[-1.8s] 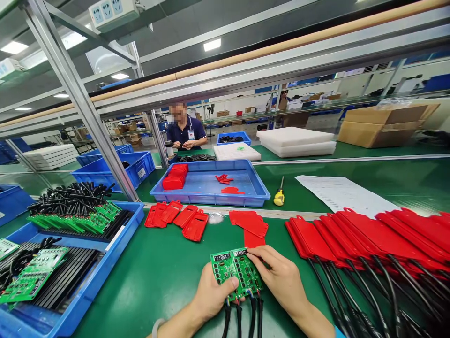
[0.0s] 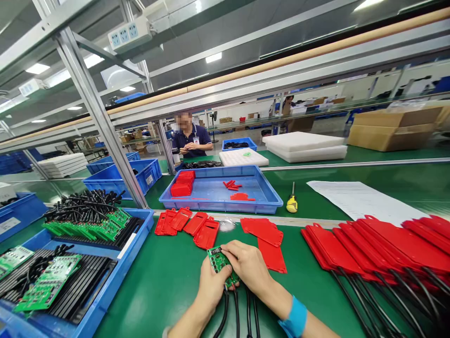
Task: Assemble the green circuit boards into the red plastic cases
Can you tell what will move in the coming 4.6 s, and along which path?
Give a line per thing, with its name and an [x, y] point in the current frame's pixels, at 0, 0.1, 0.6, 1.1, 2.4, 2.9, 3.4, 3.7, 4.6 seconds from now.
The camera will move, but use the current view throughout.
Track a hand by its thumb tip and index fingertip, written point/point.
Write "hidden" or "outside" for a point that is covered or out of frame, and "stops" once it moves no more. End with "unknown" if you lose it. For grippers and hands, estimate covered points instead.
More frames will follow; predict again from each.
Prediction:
green circuit board with black cables: [238, 266] [238, 265] [242, 265] [233, 252] [258, 255] [265, 255] [266, 253] [254, 260] [242, 274]
green circuit board with black cables: [220, 263] [221, 264] [223, 265] [216, 257] hidden [167, 256] stops
red plastic case: [207, 234] [207, 234] [207, 234] [207, 234] [207, 234] [209, 227] [226, 250] [233, 266] [238, 270]
left hand: [235, 263]/[228, 261] [234, 263]/[228, 261] [236, 265]/[230, 261] [225, 252]/[221, 249] unknown
right hand: [226, 249]/[220, 252] [226, 250]/[220, 253] [230, 245]/[228, 251] [229, 221]/[230, 225] [268, 258]/[251, 262] [275, 254]/[256, 261] [283, 256]/[258, 262] [265, 280]/[255, 249] [250, 301]/[240, 270]

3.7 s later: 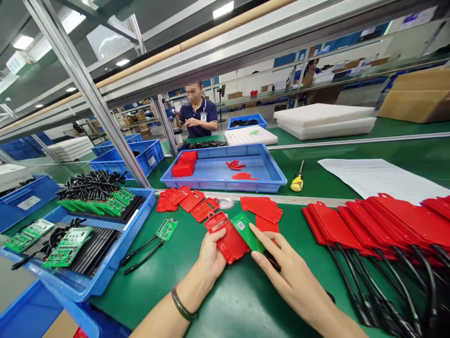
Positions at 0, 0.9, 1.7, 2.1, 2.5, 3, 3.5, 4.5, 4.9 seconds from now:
green circuit board with black cables: [247, 233] [235, 244] [240, 250] [235, 248] [220, 238] stops
red plastic case: [227, 238] [232, 242] [238, 247] [233, 246] [217, 236] stops
left hand: [227, 228]/[227, 218] [236, 235]/[223, 214] [240, 237]/[229, 215] [232, 231]/[234, 218] [215, 223]/[217, 213] stops
right hand: [255, 250]/[249, 224] [241, 267]/[234, 241] [244, 260]/[249, 274] [243, 256]/[250, 263] [241, 264]/[241, 268] [239, 263]/[233, 263] [235, 257]/[237, 276] [231, 258]/[234, 281] [244, 252]/[241, 252]

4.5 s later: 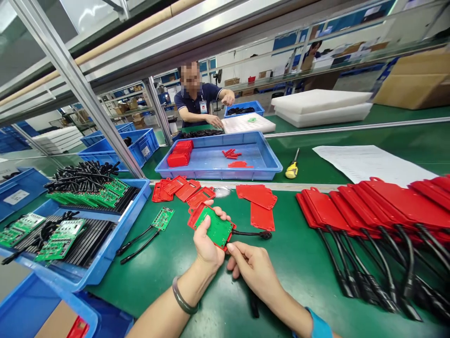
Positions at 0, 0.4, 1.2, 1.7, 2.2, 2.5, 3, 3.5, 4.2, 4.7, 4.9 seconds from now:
green circuit board with black cables: [215, 227] [214, 228] [216, 230] [225, 234] [237, 221] [234, 221] [242, 225] [253, 226] [245, 220] [237, 220] [238, 219]
red plastic case: [212, 225] [212, 226] [214, 228] [223, 231] [236, 218] [233, 218] [242, 223] [254, 224] [245, 218] [237, 218] [237, 217]
left hand: [211, 215]/[211, 206] [209, 213]/[210, 204] [212, 217]/[212, 206] [225, 222]/[232, 209] [245, 229]/[244, 224] [242, 227]/[241, 223] [247, 232]/[245, 222] [256, 245]/[244, 237] [251, 235]/[239, 231] [247, 235]/[244, 224] [246, 235]/[242, 223]
right hand: [227, 244]/[229, 265] [239, 238]/[236, 238] [237, 239]/[241, 260] [234, 242]/[236, 245] [244, 232]/[250, 239] [242, 234]/[246, 238] [247, 234]/[241, 227] [250, 230]/[244, 220] [253, 224]/[242, 219] [242, 247]/[234, 220] [242, 240]/[235, 220]

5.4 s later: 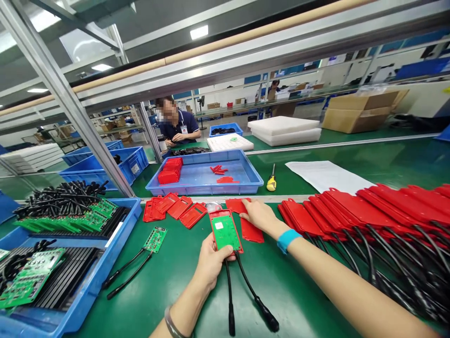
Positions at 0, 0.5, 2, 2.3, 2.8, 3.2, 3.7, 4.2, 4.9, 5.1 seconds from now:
red plastic case: [225, 231] [231, 235] [245, 248] [247, 249] [248, 269] [239, 258] [234, 244] [233, 241] [228, 240] [229, 241]
flat red plastic lid: [246, 207] [256, 222] [247, 244] [249, 245] [251, 263] [244, 252] [241, 239] [240, 239] [231, 238] [232, 239]
left hand: [236, 244]/[231, 234] [242, 250]/[235, 235] [243, 245]/[248, 238] [242, 246]/[247, 236] [259, 281]/[267, 268] [240, 260]/[242, 253] [247, 273]/[258, 267] [239, 244]/[240, 236] [239, 243]/[234, 235] [239, 245]/[235, 236]
right hand: [242, 213]/[242, 204] [262, 214]/[256, 220] [249, 236]/[240, 235] [252, 237]/[242, 235] [242, 249]/[244, 260] [244, 242]/[242, 270] [250, 245]/[250, 264] [250, 247]/[253, 256] [245, 249]/[239, 238] [238, 263]/[235, 234]

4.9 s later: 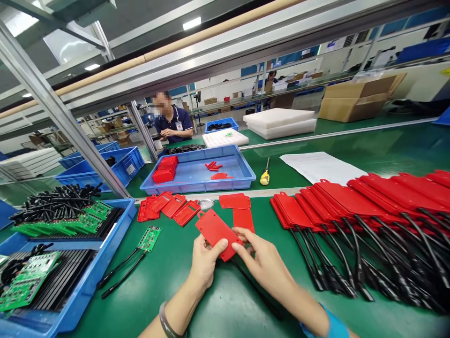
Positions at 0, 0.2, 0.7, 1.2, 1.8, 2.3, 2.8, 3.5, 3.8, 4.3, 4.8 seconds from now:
green circuit board with black cables: [149, 238] [149, 238] [149, 238] [149, 238] [149, 238] [156, 238] [231, 224] [236, 221] [231, 225] [216, 238] [210, 243]
red plastic case: [217, 237] [218, 237] [218, 248] [293, 202] hidden hidden hidden hidden hidden hidden hidden
red plastic case: [186, 213] [186, 213] [186, 213] [186, 213] [186, 213] [186, 213] [189, 209] [189, 215] [204, 230] [206, 239] [208, 241]
flat red plastic lid: [217, 235] [218, 236] [218, 246] [293, 199] hidden hidden hidden hidden hidden hidden hidden
left hand: [227, 240]/[223, 232] [227, 241]/[225, 233] [206, 225]/[211, 224] [209, 227]/[217, 224] [215, 238]/[212, 225] [159, 251]/[152, 235] [195, 215]/[190, 200] [197, 218]/[184, 204] [208, 226]/[207, 221] [211, 240]/[203, 214] [209, 232]/[199, 217]
right hand: [233, 245]/[229, 234] [227, 259]/[224, 231] [235, 267]/[219, 243] [293, 211]/[300, 204] [280, 219]/[285, 211] [222, 263]/[217, 259] [241, 237]/[236, 250] [257, 220]/[236, 236] [241, 234]/[231, 219] [223, 258]/[219, 232] [217, 264]/[212, 240]

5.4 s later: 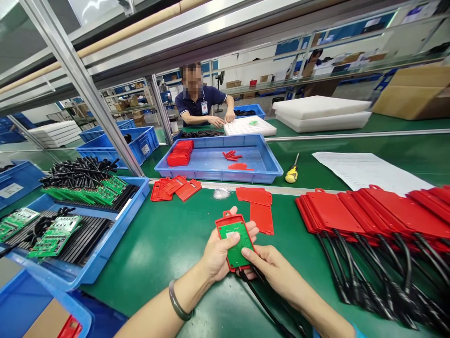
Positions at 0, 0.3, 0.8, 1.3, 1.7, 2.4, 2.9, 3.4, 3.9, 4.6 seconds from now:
green circuit board with black cables: [236, 244] [236, 245] [235, 247] [228, 246] [213, 234] [218, 237] [214, 236] stops
red plastic case: [235, 241] [235, 242] [233, 244] [226, 243] [210, 231] [215, 236] [211, 235] stops
left hand: [242, 233]/[233, 209] [238, 231]/[237, 211] [230, 223]/[239, 219] [234, 253]/[240, 225] [212, 224]/[211, 214] [215, 226]/[216, 217] [210, 227]/[210, 217] [216, 231]/[218, 219] [211, 227]/[213, 216] [210, 227]/[213, 217]
right hand: [241, 249]/[243, 270] [241, 251]/[240, 269] [239, 251]/[241, 271] [237, 253]/[244, 275] [234, 268]/[226, 255] [235, 261]/[230, 266] [228, 254]/[226, 275] [225, 259]/[223, 279] [237, 251]/[236, 263] [233, 251]/[236, 272]

